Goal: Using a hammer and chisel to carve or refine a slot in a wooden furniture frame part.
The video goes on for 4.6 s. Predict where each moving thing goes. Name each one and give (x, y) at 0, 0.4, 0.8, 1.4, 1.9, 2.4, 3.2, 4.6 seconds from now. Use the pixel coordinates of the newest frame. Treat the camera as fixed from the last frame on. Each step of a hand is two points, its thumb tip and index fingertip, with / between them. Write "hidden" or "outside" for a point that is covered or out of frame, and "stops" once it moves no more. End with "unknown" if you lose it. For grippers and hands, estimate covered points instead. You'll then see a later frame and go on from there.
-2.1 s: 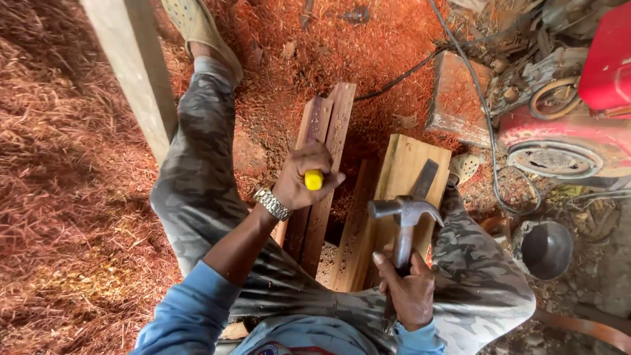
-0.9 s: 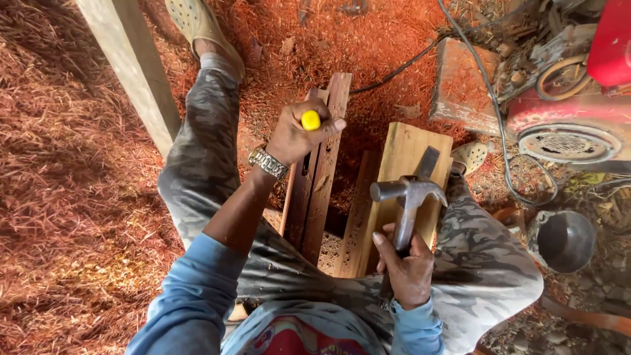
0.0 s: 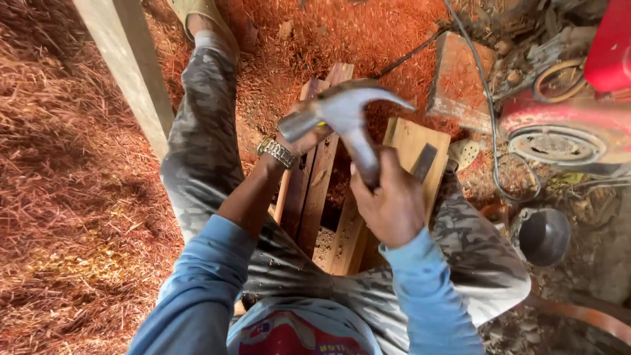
steel claw hammer: (359, 146) (343, 155) (340, 146) (399, 187) (410, 202) (406, 198) (376, 175) (421, 133)
yellow-handled chisel: (319, 125) (314, 137) (316, 129) (329, 116) (337, 132) (332, 124) (317, 179) (323, 113)
left hand: (338, 130)/(330, 119) (337, 125)/(332, 115) (338, 131)/(338, 128) (353, 133)/(339, 133) (352, 142)/(346, 134) (345, 130)/(342, 123) (340, 168)/(330, 170) (345, 114)/(338, 103)
right hand: (356, 174)/(374, 160) (347, 180)/(363, 171) (352, 169)/(361, 161) (376, 207)/(391, 203) (380, 192)/(404, 181) (365, 177)/(375, 178) (359, 192)/(371, 189) (383, 156)/(401, 151)

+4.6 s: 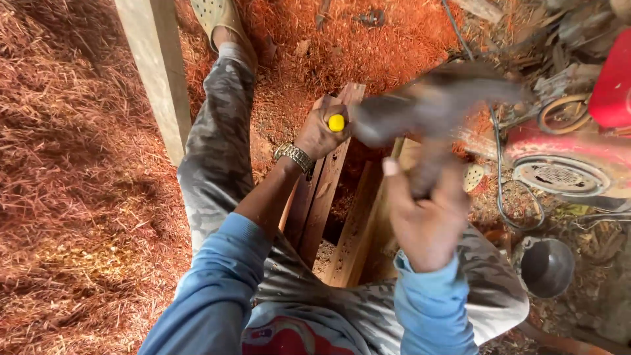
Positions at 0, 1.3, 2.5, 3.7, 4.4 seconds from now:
steel claw hammer: (433, 146) (385, 206) (410, 213) (409, 230) (398, 228)
yellow-handled chisel: (336, 123) (332, 86) (343, 80) (335, 96) (323, 99)
left hand: (357, 126)/(351, 116) (356, 91)/(345, 99) (359, 76)/(346, 86) (349, 97)/(352, 99) (337, 95)/(340, 97)
right hand: (395, 165)/(413, 162) (370, 219)/(382, 221) (383, 227)/(393, 232) (385, 242)/(396, 236) (375, 244)/(387, 243)

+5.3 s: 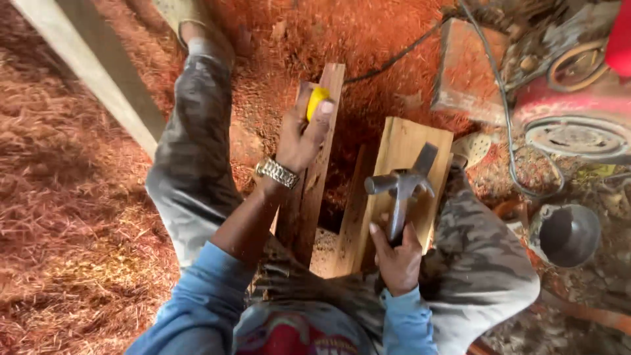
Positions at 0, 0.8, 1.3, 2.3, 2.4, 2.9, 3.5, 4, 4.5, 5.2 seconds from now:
steel claw hammer: (399, 212) (397, 225) (398, 226) (395, 226) (397, 224) (399, 224) (394, 227) (396, 227) (402, 219) (402, 223)
yellow-handled chisel: (317, 106) (318, 116) (308, 105) (315, 112) (310, 114) (289, 116) (303, 117) (309, 113) (312, 118) (309, 111)
left hand: (324, 116)/(325, 108) (325, 110)/(327, 115) (320, 103)/(318, 110) (331, 111)/(325, 117) (327, 118)/(321, 120) (314, 109)/(309, 119) (313, 109)/(318, 118) (313, 94)/(312, 97) (323, 118)/(316, 119) (319, 101)/(324, 111)

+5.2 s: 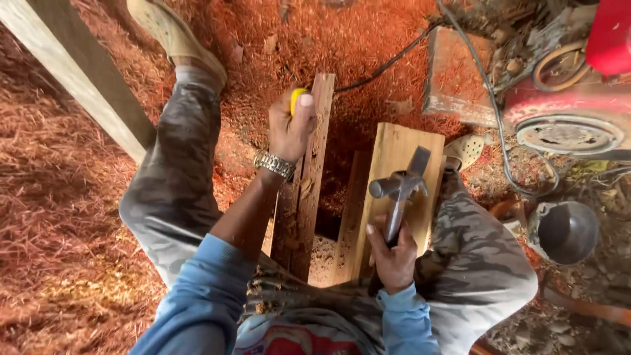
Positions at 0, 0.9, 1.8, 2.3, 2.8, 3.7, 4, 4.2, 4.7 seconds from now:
steel claw hammer: (395, 215) (395, 225) (403, 234) (403, 222) (371, 192) (338, 199) (427, 266) (332, 202) (334, 204)
yellow-handled chisel: (298, 104) (298, 102) (294, 146) (322, 162) (315, 153) (309, 163) (307, 166) (299, 171) (295, 181)
left hand: (307, 92)/(314, 103) (302, 94)/(307, 98) (319, 146)/(304, 155) (344, 163)/(328, 165) (321, 148)/(335, 150) (305, 150)/(321, 157) (320, 163)/(315, 165) (324, 181)/(313, 175) (317, 188)/(318, 177)
right hand: (369, 225)/(377, 218) (367, 231)/(377, 225) (375, 239)/(381, 234) (373, 236)/(388, 225) (361, 217)/(375, 205) (346, 223)/(361, 199) (360, 223)/(375, 214) (342, 222)/(352, 210) (337, 229)/(350, 219)

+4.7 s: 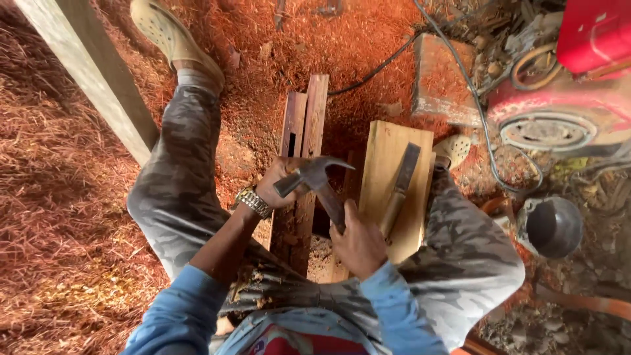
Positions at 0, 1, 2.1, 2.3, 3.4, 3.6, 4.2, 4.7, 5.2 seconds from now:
steel claw hammer: (328, 199) (377, 212) (349, 188) (307, 178) (399, 250) (326, 198) (371, 210) (313, 194) (322, 201)
yellow-handled chisel: (289, 177) (281, 198) (277, 163) (283, 177) (303, 173) (302, 189) (290, 164) (294, 179) (298, 192)
left hand: (311, 184)/(312, 174) (303, 204)/(307, 194) (305, 158)/(290, 162) (305, 173)/(303, 168) (289, 147)/(304, 153) (287, 155)/(301, 166) (316, 155)/(301, 164) (306, 180)/(302, 181) (308, 186)/(306, 187)
right hand: (332, 223)/(344, 213) (354, 227)/(364, 221) (330, 203)/(342, 188) (327, 199)/(333, 180) (364, 206)/(376, 204) (340, 231)/(348, 205) (347, 216)/(366, 197) (328, 215)/(334, 196) (334, 233)/(343, 211)

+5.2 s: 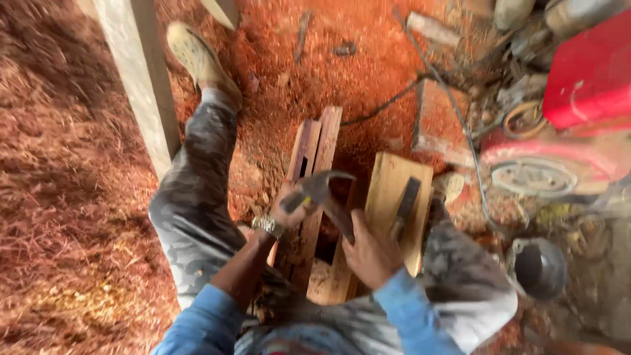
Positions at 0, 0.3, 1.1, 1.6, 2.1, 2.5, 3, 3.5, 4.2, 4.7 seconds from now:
steel claw hammer: (333, 209) (330, 213) (374, 216) (391, 222) (396, 219) (394, 214) (398, 229) (399, 220) (409, 229) (409, 225)
yellow-handled chisel: (307, 200) (310, 183) (319, 134) (301, 200) (313, 123) (309, 99) (315, 117) (312, 118) (337, 146) (397, 196)
left hand: (317, 196)/(315, 197) (316, 199)/(312, 200) (333, 136)/(325, 139) (325, 208)/(323, 202) (334, 126)/(325, 125) (320, 99)/(321, 100) (325, 116)/(322, 118) (319, 125)/(322, 126) (348, 116)/(353, 118) (319, 188)/(303, 166)
right hand: (343, 239)/(353, 219) (341, 234)/(352, 217) (360, 233)/(369, 227) (367, 235)/(375, 228) (370, 232)/(379, 225) (370, 231)/(379, 225) (372, 236)/(380, 230) (375, 233)/(382, 229) (378, 227)/(391, 218) (378, 233)/(391, 222)

